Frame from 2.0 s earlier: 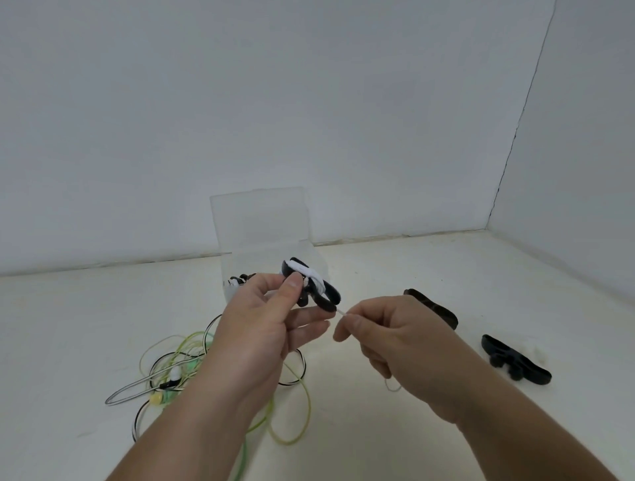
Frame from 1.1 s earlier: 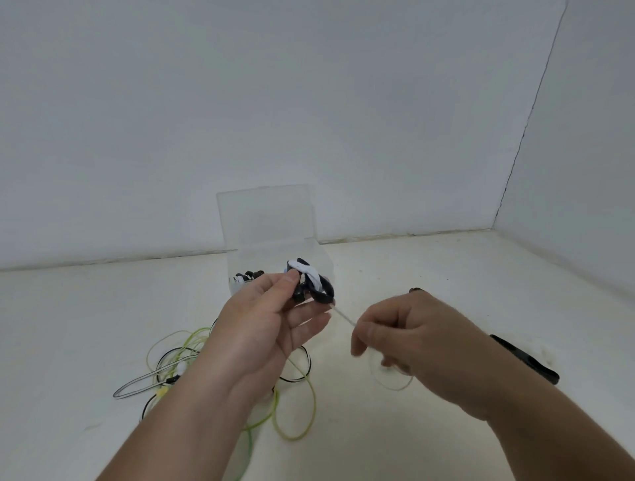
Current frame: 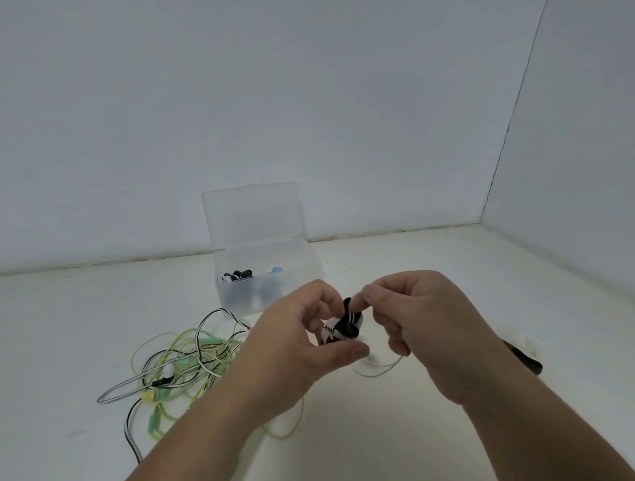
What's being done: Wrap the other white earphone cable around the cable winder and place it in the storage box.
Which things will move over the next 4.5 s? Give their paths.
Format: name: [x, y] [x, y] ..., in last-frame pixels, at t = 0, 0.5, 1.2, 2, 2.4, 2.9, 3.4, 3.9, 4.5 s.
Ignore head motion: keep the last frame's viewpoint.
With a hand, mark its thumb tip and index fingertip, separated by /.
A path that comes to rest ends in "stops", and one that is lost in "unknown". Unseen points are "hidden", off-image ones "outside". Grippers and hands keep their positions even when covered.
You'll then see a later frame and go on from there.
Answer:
black cable winder: [344, 323] [347, 322] [330, 301] [340, 326] [329, 294] [342, 321] [320, 298] [313, 283] [334, 325]
white earphone cable: [339, 326] [339, 321] [326, 300] [336, 321] [323, 292] [337, 319] [318, 295] [308, 281] [332, 321]
left hand: [369, 351]/[345, 323] [363, 342]/[372, 300] [319, 302]/[326, 281] [335, 326]/[353, 298] [321, 309]/[312, 274] [332, 330]/[339, 295] [316, 306]/[325, 279] [307, 289]/[323, 266] [325, 331]/[345, 310]
right hand: [363, 289]/[350, 311] [365, 285]/[348, 305] [332, 308]/[336, 338] [354, 297]/[348, 328] [348, 310]/[365, 350] [361, 296]/[361, 320] [344, 304]/[328, 308] [346, 317]/[350, 348] [352, 308]/[345, 327]

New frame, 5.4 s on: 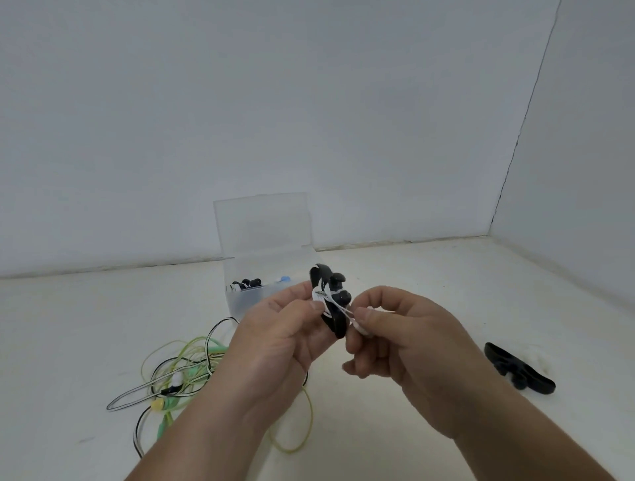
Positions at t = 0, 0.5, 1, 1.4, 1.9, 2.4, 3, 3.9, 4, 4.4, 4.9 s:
black cable winder: [329, 300] [337, 312] [342, 314] [339, 314] [338, 318] [339, 323] [341, 330] [337, 311] [339, 311] [347, 307] [348, 297]
white earphone cable: [326, 298] [334, 308] [338, 309] [343, 312] [344, 310] [339, 312] [343, 317] [346, 307] [347, 307] [357, 304] [350, 299]
left hand: [327, 307]/[343, 291] [330, 316]/[354, 294] [331, 312]/[348, 287] [334, 307]/[350, 290] [336, 312]/[349, 294] [342, 318]/[349, 298] [345, 319]/[361, 307] [321, 290]/[353, 288] [322, 292]/[353, 291] [348, 306]/[357, 288] [344, 305]/[355, 280]
right hand: [351, 316]/[349, 326] [355, 313]/[354, 308] [352, 312]/[360, 322] [356, 315]/[359, 322] [356, 304]/[362, 307] [356, 310]/[360, 305] [353, 308]/[348, 299] [362, 304]/[360, 304] [362, 304]/[360, 303] [356, 308]/[363, 303] [353, 302]/[358, 297]

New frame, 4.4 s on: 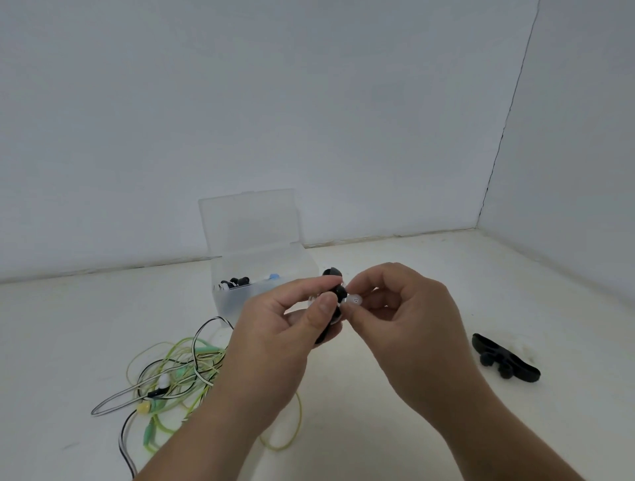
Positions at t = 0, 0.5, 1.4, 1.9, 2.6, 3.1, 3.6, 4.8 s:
black cable winder: [331, 303] [332, 293] [337, 294] [344, 298] [327, 311] [335, 320] [333, 325] [320, 317]
white earphone cable: [342, 300] [334, 295] [335, 301] [340, 305] [335, 307] [334, 308] [328, 313] [324, 318]
left hand: [332, 301]/[343, 284] [328, 301]/[339, 275] [329, 306]/[344, 273] [334, 313]/[357, 288] [325, 303]/[339, 290] [336, 315]/[354, 293] [337, 328]/[357, 302] [318, 295]/[322, 303]
right hand: [342, 304]/[347, 299] [338, 298]/[342, 293] [343, 300]/[346, 303] [337, 313]/[341, 278] [334, 308]/[340, 306] [339, 307]/[342, 306] [332, 302]/[336, 287] [315, 320]/[316, 306]

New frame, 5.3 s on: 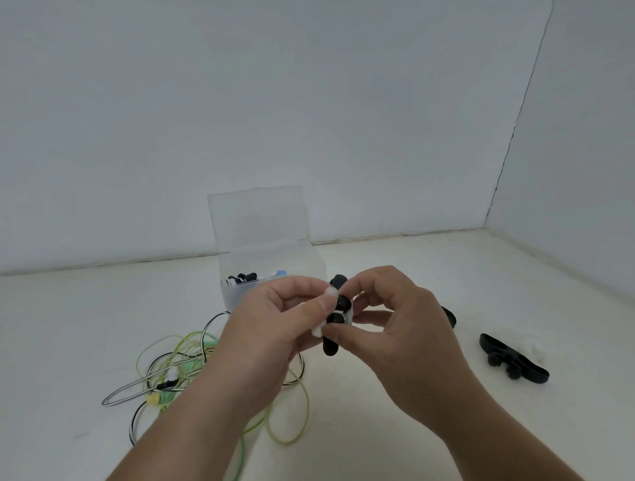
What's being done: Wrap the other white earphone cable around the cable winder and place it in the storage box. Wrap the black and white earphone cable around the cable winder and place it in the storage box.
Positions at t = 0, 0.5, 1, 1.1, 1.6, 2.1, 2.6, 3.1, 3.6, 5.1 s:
black cable winder: [336, 313] [340, 316] [337, 312] [342, 311] [328, 305] [325, 274] [311, 274] [300, 273] [292, 273] [292, 273]
white earphone cable: [334, 312] [336, 314] [331, 312] [335, 306] [327, 304] [322, 266] hidden hidden hidden [301, 270]
black and white earphone cable: [178, 375] [178, 375] [178, 375] [178, 375] [178, 375] [178, 375] [178, 375] [178, 375] [178, 375] [290, 262]
left hand: [341, 298]/[338, 298] [330, 294]/[339, 304] [326, 284]/[329, 289] [317, 277]/[337, 296] [324, 298]/[324, 288] [259, 263]/[264, 271] [222, 285]/[226, 265] [223, 291]/[228, 270] [207, 290]/[217, 265] [195, 228]/[191, 277]
right hand: [315, 329]/[334, 302] [324, 330]/[338, 307] [326, 325]/[338, 280] [331, 319]/[345, 275] [321, 326]/[330, 284] [308, 281]/[309, 262] [292, 259]/[289, 256] [285, 259]/[289, 265] [290, 245]/[280, 247] [391, 271]/[380, 329]

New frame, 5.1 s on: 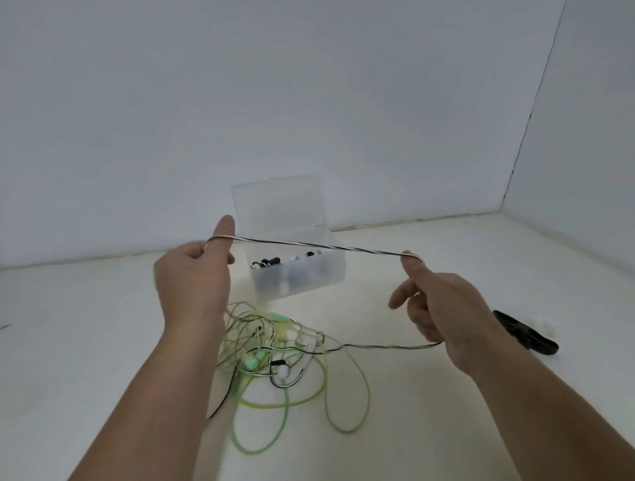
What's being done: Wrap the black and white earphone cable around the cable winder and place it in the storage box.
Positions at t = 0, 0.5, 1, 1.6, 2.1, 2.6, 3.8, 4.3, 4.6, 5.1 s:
black and white earphone cable: [311, 245] [306, 248] [327, 316] [366, 311] [343, 312] [320, 317] [330, 294] [323, 311] [328, 324] [330, 309]
green and yellow earphone cable: [273, 362] [273, 362] [273, 362] [273, 362] [273, 362] [273, 362] [271, 361] [281, 372] [281, 374] [286, 367]
left hand: [227, 215]/[225, 259] [149, 220]/[155, 268] [215, 291]/[220, 244] [328, 349]/[315, 345] [288, 307]/[285, 319] [226, 293]/[225, 295] [278, 286]/[280, 305] [275, 280]/[282, 304] [303, 281]/[296, 325] [287, 296]/[298, 302]
right hand: [405, 251]/[394, 305] [448, 242]/[409, 288] [430, 296]/[433, 255] [347, 343]/[338, 341] [400, 254]/[398, 255] [391, 340]/[384, 324] [402, 257]/[414, 278] [327, 317]/[332, 341] [343, 302]/[334, 315] [355, 290]/[352, 314]

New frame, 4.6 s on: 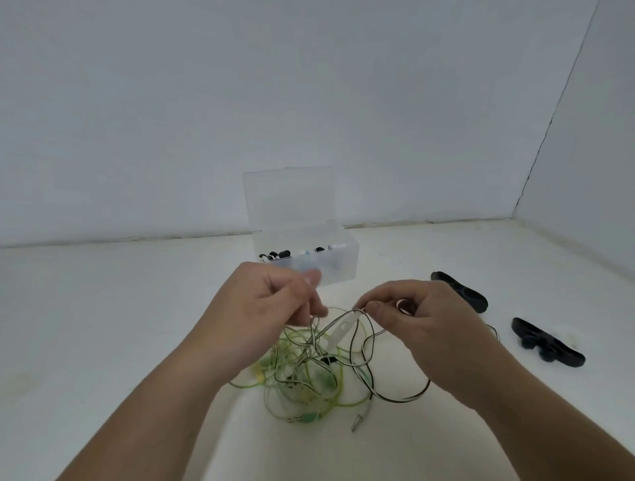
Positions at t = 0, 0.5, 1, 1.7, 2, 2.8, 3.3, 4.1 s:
black and white earphone cable: [347, 322] [348, 306] [351, 271] [346, 299] [374, 317] [353, 312] [342, 310] [366, 303]
green and yellow earphone cable: [300, 374] [302, 367] [296, 335] [307, 351] [309, 357] [309, 357] [304, 360] [306, 354]
left hand: [327, 273]/[315, 321] [304, 290]/[317, 296] [218, 259]/[205, 231] [244, 297]/[261, 287] [278, 264]/[274, 249] [317, 289]/[295, 315] [296, 287]/[311, 297] [225, 286]/[234, 281]
right hand: [367, 299]/[358, 313] [378, 287]/[376, 313] [456, 274]/[461, 283] [419, 258]/[396, 278] [397, 316]/[413, 307] [372, 305]/[371, 322] [360, 311]/[358, 336] [396, 270]/[381, 286]

